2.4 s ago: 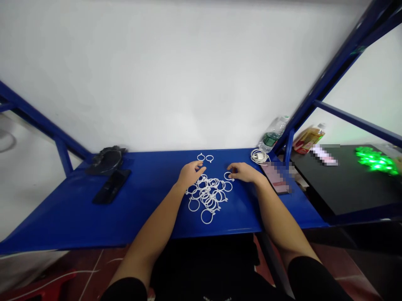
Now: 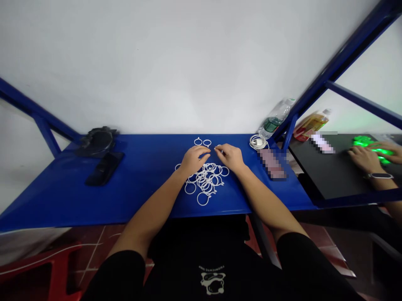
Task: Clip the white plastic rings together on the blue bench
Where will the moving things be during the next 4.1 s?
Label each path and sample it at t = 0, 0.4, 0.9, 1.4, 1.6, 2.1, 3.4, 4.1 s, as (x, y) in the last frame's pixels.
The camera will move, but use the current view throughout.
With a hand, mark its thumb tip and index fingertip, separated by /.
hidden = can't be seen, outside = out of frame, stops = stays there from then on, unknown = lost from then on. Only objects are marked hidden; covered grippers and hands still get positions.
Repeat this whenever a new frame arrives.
white plastic ring: hidden hidden (205, 164) (208, 158) (208, 155) (209, 154) (187, 143) (187, 143)
left hand: (209, 154)/(211, 152) (206, 166)/(209, 166) (209, 166)/(211, 165) (207, 154)/(208, 155) (208, 153)/(207, 153) (208, 153)/(211, 152) (201, 154)/(201, 152) (208, 157)/(204, 163)
right hand: (215, 150)/(213, 149) (219, 148)/(217, 148) (214, 155)/(212, 151) (209, 159)/(209, 155) (208, 160)/(206, 152) (212, 154)/(208, 153) (212, 159)/(210, 158) (210, 159)/(208, 159)

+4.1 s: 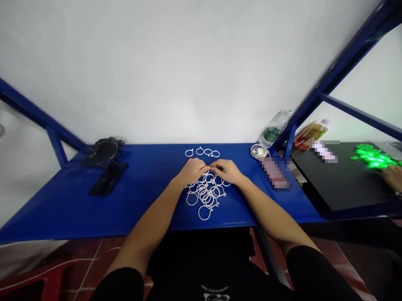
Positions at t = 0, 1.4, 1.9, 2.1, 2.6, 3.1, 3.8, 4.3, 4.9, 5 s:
white plastic ring: (208, 170) (211, 164) (195, 159) stops
white plastic ring: hidden hidden (204, 171) (203, 172) (211, 166) (213, 163) (215, 166) (212, 161) (206, 157) (206, 157)
left hand: (210, 166)/(206, 172) (211, 165)/(212, 167) (201, 163)/(202, 160) (207, 171)/(207, 168) (212, 169)/(212, 168) (213, 168)/(213, 163) (210, 165)/(212, 164) (205, 171)/(203, 169) (206, 168)/(206, 171) (207, 165)/(207, 167)
right hand: (212, 169)/(210, 169) (213, 165)/(210, 166) (214, 165)/(212, 164) (213, 167)/(210, 166) (211, 168)/(209, 164) (213, 167)/(212, 161) (212, 164)/(214, 164) (217, 160)/(216, 159) (213, 166)/(211, 164) (211, 167)/(210, 166)

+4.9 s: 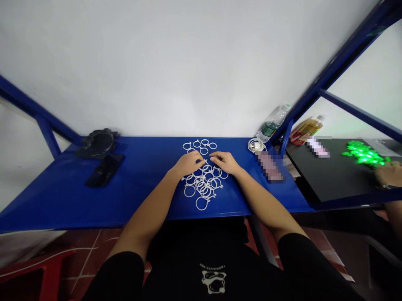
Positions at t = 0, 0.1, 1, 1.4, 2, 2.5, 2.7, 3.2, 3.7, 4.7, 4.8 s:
white plastic ring: (205, 163) (207, 160) (209, 160) (215, 149) stops
white plastic ring: hidden hidden hidden hidden (198, 166) (207, 158) (208, 158) (211, 152) (224, 145) (222, 150) (222, 150)
white plastic ring: (179, 170) (179, 170) (179, 170) (179, 170) (179, 170) (179, 170) (179, 170) (179, 170) (179, 170) (193, 153) (202, 154)
left hand: (204, 161)/(204, 164) (205, 159)/(205, 161) (209, 158)/(211, 159) (202, 155)/(203, 152) (199, 161)/(198, 165) (207, 158)/(209, 159) (209, 159)/(211, 159) (210, 159)/(214, 152) (191, 155)/(190, 154) (190, 154)/(194, 147) (197, 156)/(202, 150)
right hand: (211, 159)/(209, 157) (209, 160)/(208, 159) (210, 159)/(211, 160) (217, 153)/(215, 152) (214, 158)/(211, 155) (209, 159)/(207, 159) (210, 158)/(209, 159) (211, 153)/(208, 149) (227, 147)/(223, 146) (211, 160)/(210, 154) (208, 162)/(207, 154)

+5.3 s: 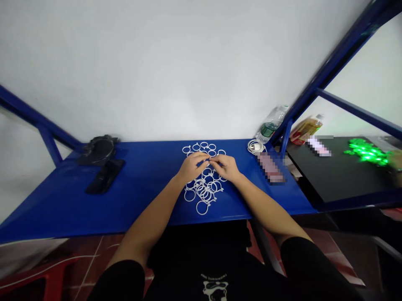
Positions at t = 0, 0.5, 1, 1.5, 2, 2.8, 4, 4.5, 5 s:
white plastic ring: (209, 160) (221, 148) (219, 157) hidden hidden hidden hidden hidden hidden
white plastic ring: hidden hidden (207, 171) (208, 165) (209, 162) (190, 156) (189, 156) (189, 156) hidden
white plastic ring: hidden hidden hidden hidden hidden (216, 174) (213, 168) (212, 165) (209, 164)
left hand: (207, 161)/(212, 157) (205, 171)/(205, 165) (209, 176)/(210, 171) (208, 168)/(203, 167) (211, 167)/(210, 160) (198, 163)/(197, 159) (208, 167)/(209, 171) (203, 167)/(210, 166) (207, 161)/(207, 163)
right hand: (210, 162)/(208, 162) (223, 151)/(218, 147) (216, 158)/(213, 156) (211, 168)/(208, 164) (210, 162)/(208, 162) (213, 170)/(212, 166) (214, 164)/(208, 162) (212, 161)/(208, 159) (210, 162)/(208, 161)

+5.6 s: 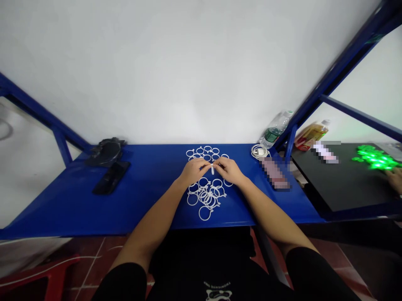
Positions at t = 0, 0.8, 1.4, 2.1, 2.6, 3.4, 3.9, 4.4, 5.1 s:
white plastic ring: (228, 181) (228, 181) (227, 181) (216, 169) (215, 168) (209, 169) (213, 171) (212, 174) (212, 161)
left hand: (211, 165)/(211, 167) (203, 175)/(202, 177) (210, 172)/(212, 166) (215, 168)/(214, 169) (211, 167)/(212, 168) (209, 164)/(209, 164) (211, 166)/(212, 170) (209, 168)/(211, 172) (196, 166)/(191, 170)
right hand: (215, 165)/(214, 168) (222, 173)/(224, 172) (221, 175)/(227, 176) (214, 165)/(214, 168) (214, 164)/(214, 167) (213, 165)/(210, 165) (213, 168)/(211, 168) (212, 168)/(211, 170) (216, 161)/(216, 157)

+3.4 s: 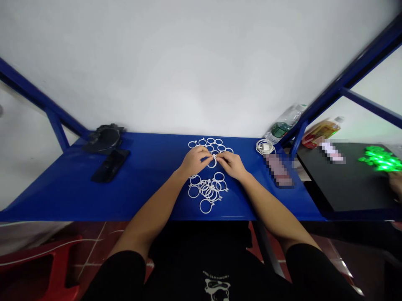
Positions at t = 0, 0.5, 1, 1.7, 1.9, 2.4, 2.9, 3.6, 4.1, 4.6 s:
white plastic ring: (212, 162) (216, 164) (216, 167) (216, 154) (210, 162) hidden hidden hidden hidden hidden
white plastic ring: hidden hidden hidden (191, 174) (192, 173) (209, 163) (215, 156) (214, 158) (212, 158) (217, 156)
left hand: (212, 157)/(213, 157) (214, 159)/(215, 163) (212, 161)/(214, 165) (199, 158)/(193, 162) (194, 172)/(190, 168) (208, 159)/(210, 156) (213, 156)/(214, 156) (213, 160)/(214, 141) (210, 161)/(211, 140) (214, 155)/(215, 153)
right hand: (217, 159)/(213, 158) (216, 161)/(214, 161) (215, 161)/(214, 163) (219, 154)/(220, 150) (220, 155)/(219, 152) (209, 169)/(206, 160) (221, 154)/(218, 149) (212, 161)/(210, 161) (210, 163)/(208, 163) (217, 157)/(215, 155)

